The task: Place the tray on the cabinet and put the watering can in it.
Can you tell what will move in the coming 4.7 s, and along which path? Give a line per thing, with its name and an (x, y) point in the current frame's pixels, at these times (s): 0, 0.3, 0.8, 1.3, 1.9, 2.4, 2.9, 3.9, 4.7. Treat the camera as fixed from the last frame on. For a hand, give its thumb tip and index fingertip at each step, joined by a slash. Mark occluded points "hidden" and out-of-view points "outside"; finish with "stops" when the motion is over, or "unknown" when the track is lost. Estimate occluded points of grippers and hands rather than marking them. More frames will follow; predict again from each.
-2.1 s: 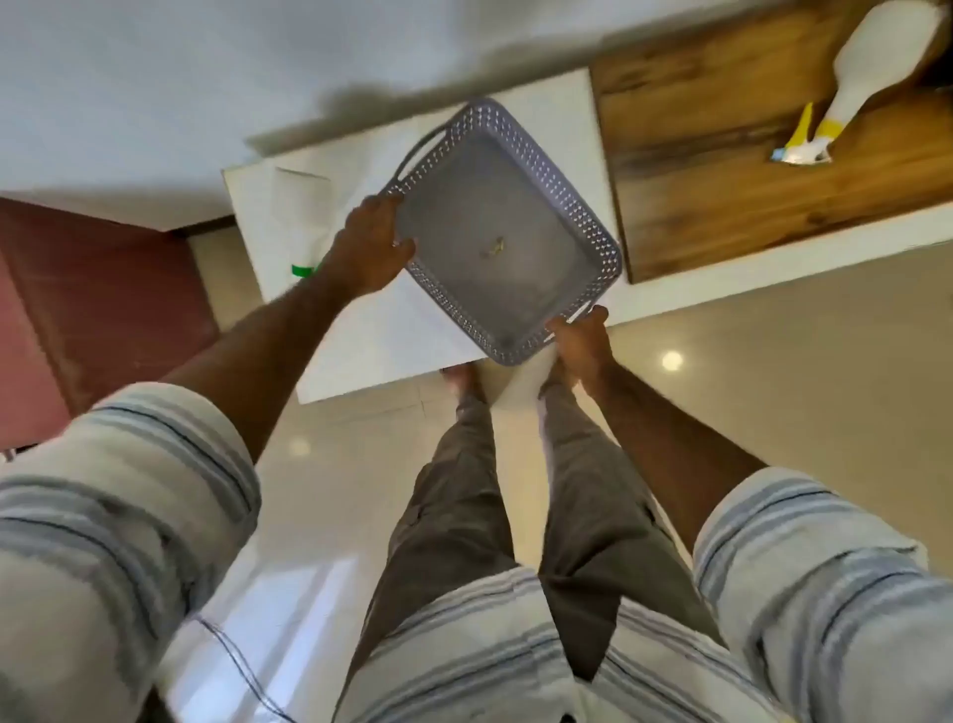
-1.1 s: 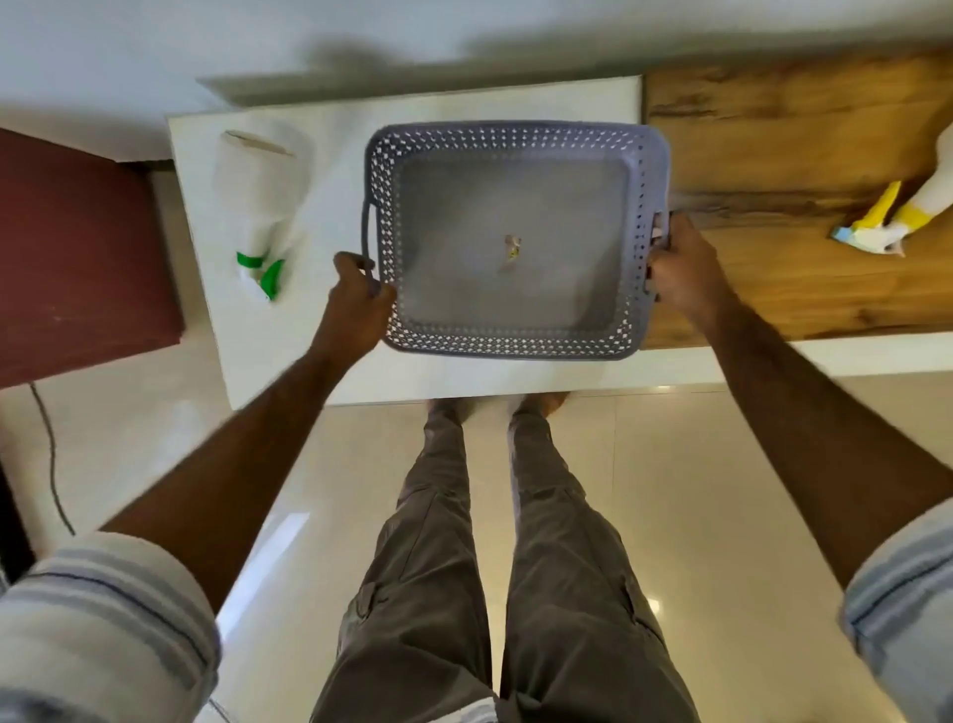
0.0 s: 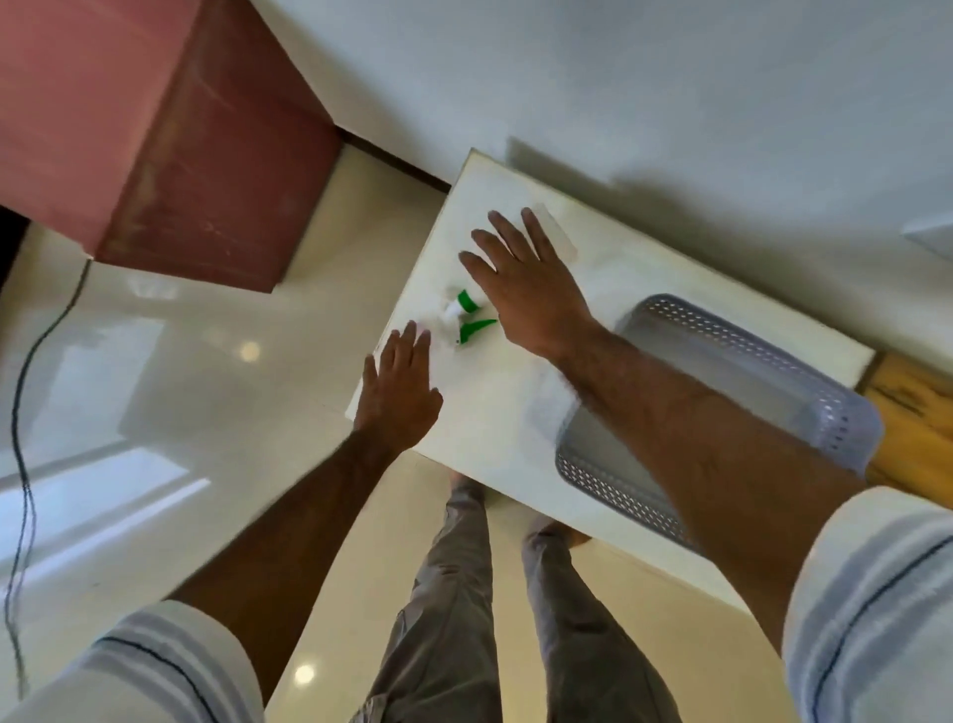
spray bottle with green trigger: (521, 256) (515, 254) (724, 317) (668, 354) (657, 353) stops
spray bottle with yellow trigger and blue tip: outside outside outside outside outside outside outside outside (847, 476)
left hand: (435, 387)/(420, 331) (432, 395)/(419, 336) (545, 357)/(539, 318) (617, 371)/(618, 336) (612, 428)/(606, 408) (904, 627)/(925, 597) (877, 613)/(902, 572) outside/(937, 616) (610, 437)/(609, 366)
right hand: (515, 300)/(476, 253) (509, 298)/(482, 269) (728, 334)/(769, 283) (676, 375)/(695, 337) (747, 442)/(780, 389) outside outside outside (778, 454)/(792, 421)

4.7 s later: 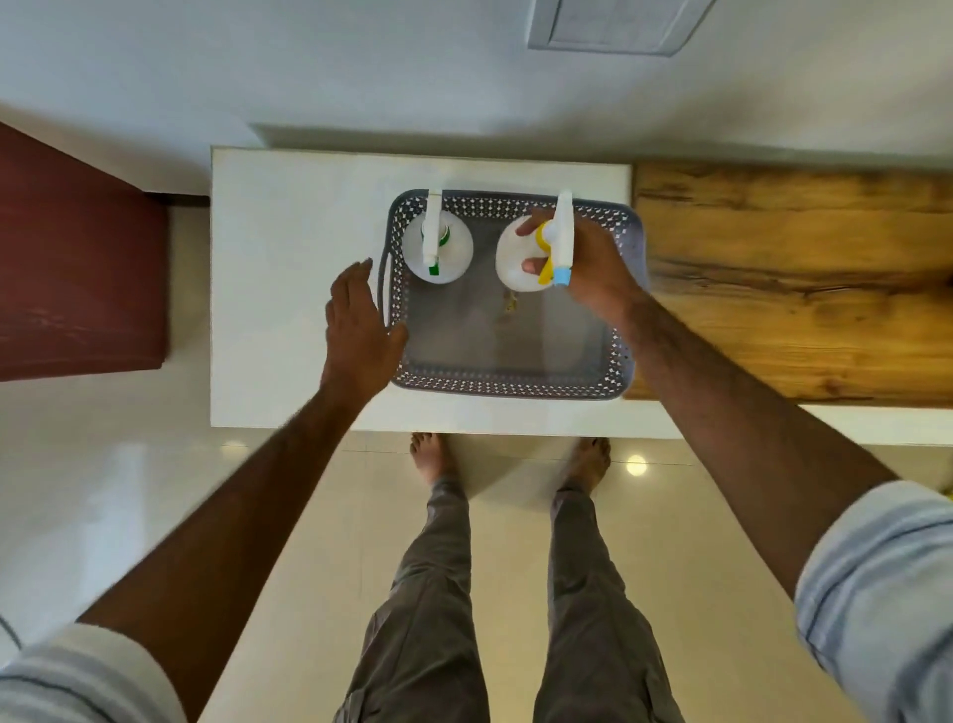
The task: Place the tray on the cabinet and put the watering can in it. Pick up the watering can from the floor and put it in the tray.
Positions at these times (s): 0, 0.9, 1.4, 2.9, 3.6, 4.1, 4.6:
spray bottle with yellow trigger and blue tip: (532, 252) (490, 255) stops
left hand: (398, 326)/(366, 267) (362, 381)/(309, 310) outside outside outside outside outside
right hand: (530, 274)/(533, 242) (509, 401)/(538, 326) outside outside outside outside outside

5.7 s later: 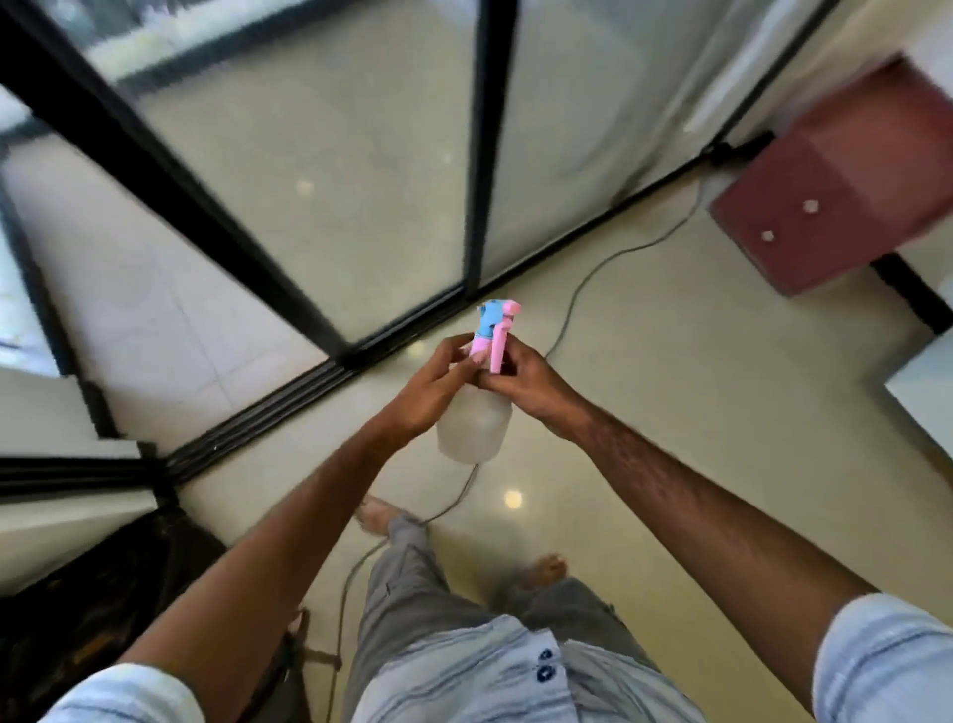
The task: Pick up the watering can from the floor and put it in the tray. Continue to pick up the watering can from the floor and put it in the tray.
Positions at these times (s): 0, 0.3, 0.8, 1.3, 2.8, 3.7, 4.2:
spray bottle with blue head and pink trigger: (478, 405) (787, 416) outside outside outside outside outside
left hand: (480, 357)/(483, 346) (853, 448)/(822, 355) outside outside outside outside outside
right hand: (469, 378)/(468, 350) (811, 377)/(818, 345) outside outside outside outside outside

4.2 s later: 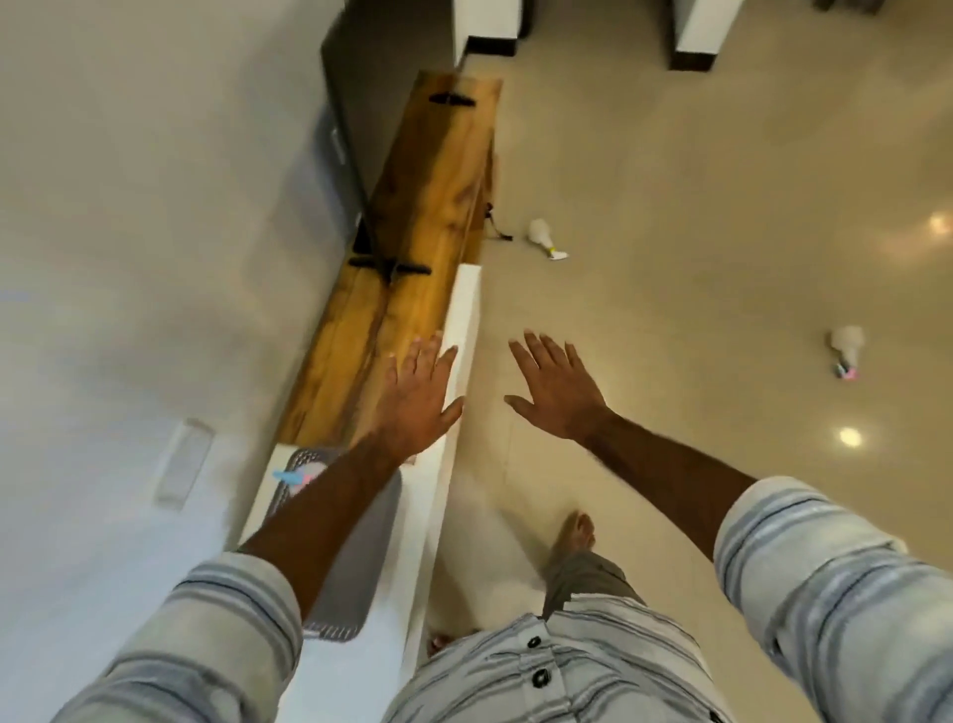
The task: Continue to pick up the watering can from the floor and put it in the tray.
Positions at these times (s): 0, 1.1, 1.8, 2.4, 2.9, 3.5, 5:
spray bottle with white head and yellow collar: (543, 237) (543, 237) (543, 237) (547, 227) (576, 132) (575, 48) (308, 589)
left hand: (465, 399)/(448, 350) (576, 178)/(569, 160) (551, 209)/(546, 202) (548, 224)/(536, 220) (581, 123)/(565, 131) (583, 69)/(546, 70) (357, 610)/(329, 631)
right hand: (507, 395)/(517, 341) (619, 180)/(627, 159) (574, 215)/(582, 213) (552, 239)/(555, 236) (599, 140)/(587, 133) (572, 43)/(568, 55) (321, 579)/(297, 580)

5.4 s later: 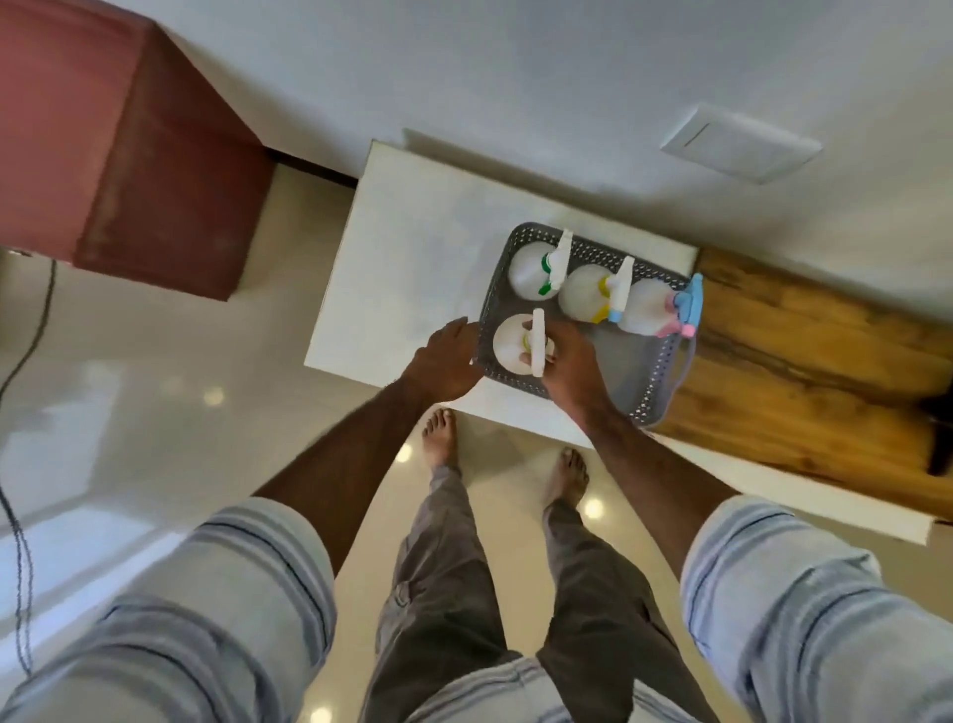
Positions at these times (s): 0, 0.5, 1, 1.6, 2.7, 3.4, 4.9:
left hand: (482, 364)/(475, 320) (476, 373)/(482, 329) (561, 449)/(597, 373) outside outside outside outside
right hand: (530, 362)/(531, 332) (513, 360)/(525, 326) (645, 486)/(714, 430) outside outside outside outside

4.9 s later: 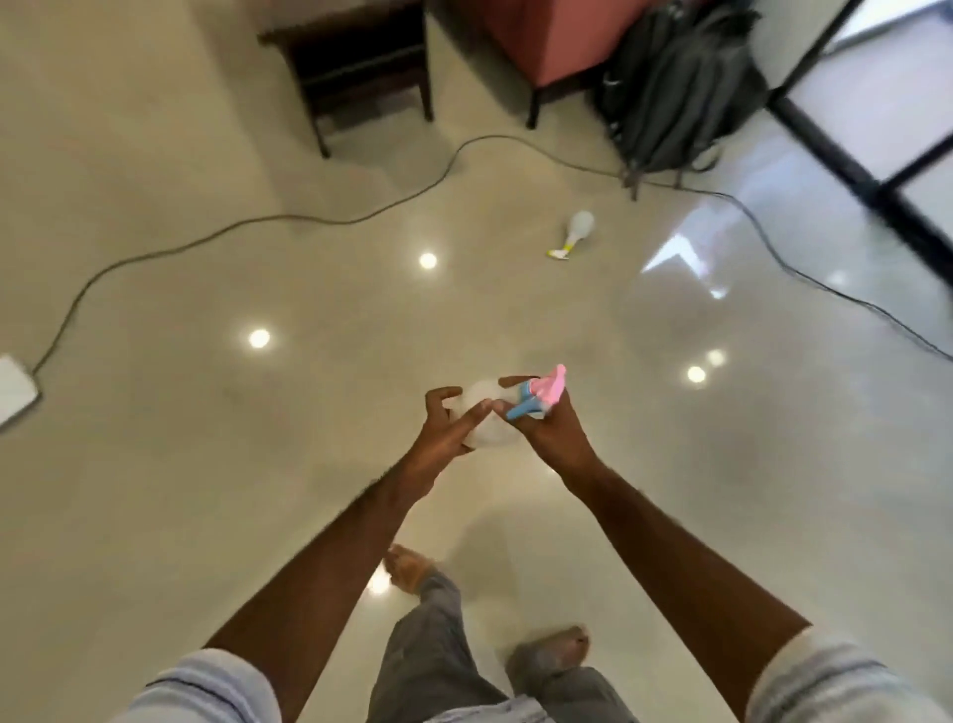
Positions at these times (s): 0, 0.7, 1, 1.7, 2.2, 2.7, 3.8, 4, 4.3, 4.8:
spray bottle with pink head and blue trigger: (499, 408) outside outside outside outside outside hidden hidden hidden hidden
left hand: (488, 402)/(462, 394) outside outside outside outside outside outside outside outside outside
right hand: (496, 413)/(501, 399) outside outside outside outside outside outside outside outside outside

